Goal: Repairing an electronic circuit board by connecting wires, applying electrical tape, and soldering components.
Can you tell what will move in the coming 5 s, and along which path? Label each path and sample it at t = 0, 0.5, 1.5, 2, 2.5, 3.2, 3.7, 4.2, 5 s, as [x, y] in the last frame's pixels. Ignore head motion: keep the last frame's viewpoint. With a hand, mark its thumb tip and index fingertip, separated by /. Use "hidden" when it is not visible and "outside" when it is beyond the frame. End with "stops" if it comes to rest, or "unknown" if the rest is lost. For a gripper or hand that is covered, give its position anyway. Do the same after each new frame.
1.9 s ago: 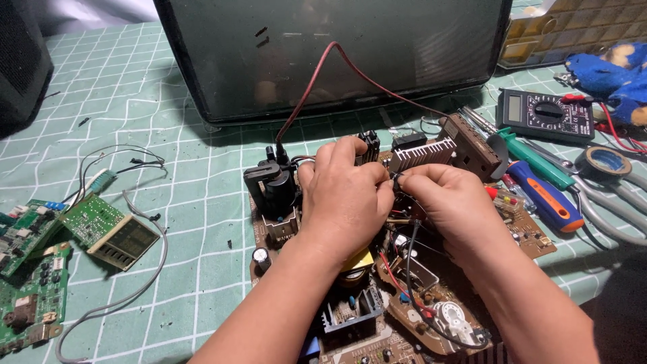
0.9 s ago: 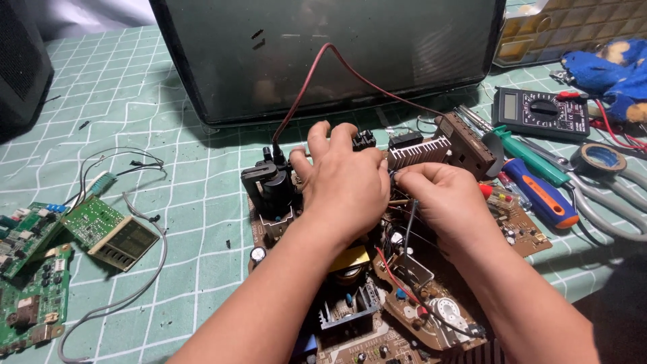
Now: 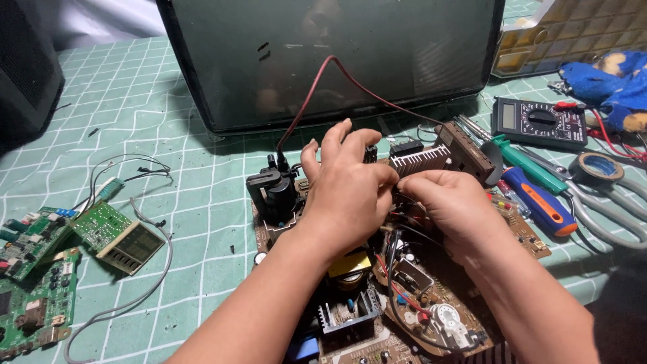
left hand: [388, 187]/[390, 183] [385, 188]/[393, 187] [394, 193]/[388, 190] [385, 183]/[380, 192] [386, 183]/[380, 193] [389, 180]/[383, 177] [385, 176]/[389, 160] [388, 191]/[386, 183] [386, 193]/[378, 191]

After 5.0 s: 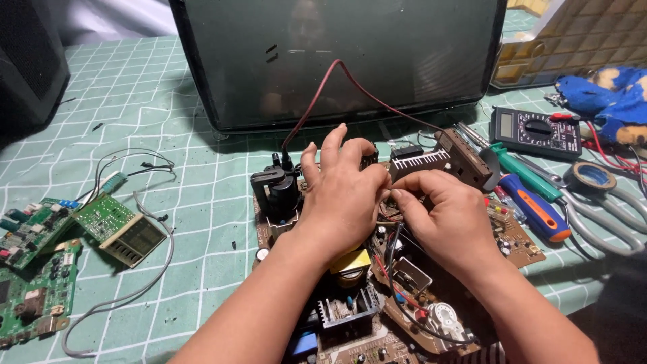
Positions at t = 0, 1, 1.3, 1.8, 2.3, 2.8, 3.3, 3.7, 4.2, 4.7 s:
left hand: [385, 192]/[378, 190] [379, 199]/[374, 195] [380, 195]/[373, 189] [377, 192]/[369, 189] [387, 186]/[380, 182] [390, 182]/[385, 184] [391, 189]/[389, 186] [389, 187]/[389, 190] [390, 197]/[390, 194] [391, 193]/[394, 195]
right hand: [398, 195]/[393, 190] [391, 194]/[392, 194] [392, 194]/[393, 196] [396, 198]/[394, 197] [405, 194]/[401, 197] [403, 194]/[399, 196] [405, 196]/[399, 191] [410, 196]/[398, 189] [413, 198]/[404, 191] [415, 200]/[405, 193]

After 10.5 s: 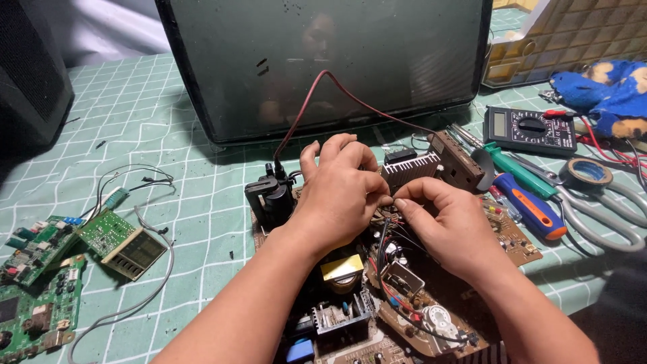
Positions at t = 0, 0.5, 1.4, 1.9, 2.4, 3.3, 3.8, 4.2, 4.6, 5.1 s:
small brown circuit board with white socket: [419, 310] [419, 310] [419, 310] [419, 310] [419, 310] [419, 310] [419, 310] [419, 310] [404, 311] [394, 324]
bundle of thin black wires: [392, 200] [392, 201] [392, 201] [393, 202] [392, 201] [391, 200] [394, 221] stops
left hand: [386, 201]/[379, 198] [383, 204]/[376, 200] [382, 203]/[377, 200] [386, 204]/[379, 202] [384, 203]/[377, 201] [375, 206]/[371, 199] [312, 231]/[310, 230] [300, 351]/[272, 270] outside/[254, 276] [272, 362]/[238, 287]
right hand: [403, 207]/[395, 203] [403, 208]/[396, 204] [404, 207]/[398, 204] [403, 207]/[396, 204] [403, 207]/[397, 204] [407, 206]/[401, 203] [448, 208]/[440, 203] [460, 280]/[451, 235] [415, 346]/[408, 280] outside/[385, 307]

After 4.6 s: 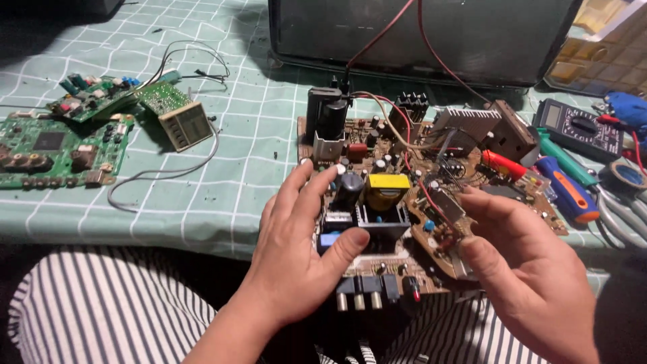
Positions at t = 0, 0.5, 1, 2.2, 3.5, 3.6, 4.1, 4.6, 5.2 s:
small brown circuit board with white socket: [448, 235] [439, 242] [438, 246] [451, 236] [458, 237] [473, 240] [469, 234] [464, 229] [342, 201]
bundle of thin black wires: [457, 162] [457, 162] [457, 162] [457, 162] [457, 162] [457, 162] [466, 169] [476, 161] [432, 167]
left hand: [363, 229]/[332, 169] [346, 235]/[313, 177] [353, 236]/[314, 178] [367, 237]/[326, 174] [473, 212]/[425, 187] [501, 209]/[437, 189] [508, 217]/[455, 210] [469, 180]/[462, 205] [333, 114]/[340, 130]
right hand: [468, 248]/[466, 202] [435, 268]/[442, 219] [434, 273]/[441, 219] [461, 247]/[459, 205] [473, 247]/[477, 205] [509, 224]/[494, 196] [528, 161]/[522, 149] [558, 184]/[573, 175] [551, 181]/[571, 171]

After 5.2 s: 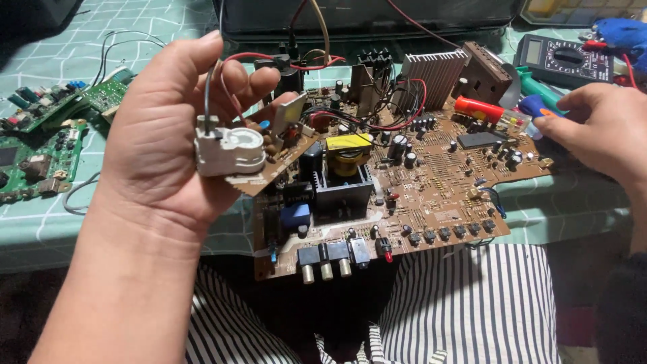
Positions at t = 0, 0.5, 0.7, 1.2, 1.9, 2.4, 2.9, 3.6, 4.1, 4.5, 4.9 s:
small brown circuit board with white socket: [261, 154] [238, 166] [234, 172] [288, 204] [393, 215] [439, 230] [463, 227] [445, 234] stops
bundle of thin black wires: [379, 109] [367, 117] [374, 115] [408, 134] [481, 126] [494, 121] [523, 128] [510, 144] [504, 144] stops
left hand: [209, 41]/[219, 58] [188, 62]/[193, 75] [181, 66]/[199, 86] [218, 102]/[267, 132] [271, 124]/[347, 145] [423, 245]/[340, 171] [447, 246]/[373, 137] [434, 268]/[364, 162] [425, 265]/[353, 161] [422, 260]/[352, 163] [419, 264]/[356, 166]
right hand: [546, 120]/[569, 106] [581, 87]/[582, 88] [510, 87]/[483, 88] [408, 146]/[375, 134] [451, 183]/[438, 175] [505, 189]/[470, 166] [526, 217]/[499, 182] [509, 242]/[498, 196] [514, 240]/[517, 189] [506, 250]/[509, 216] [504, 245]/[491, 229]

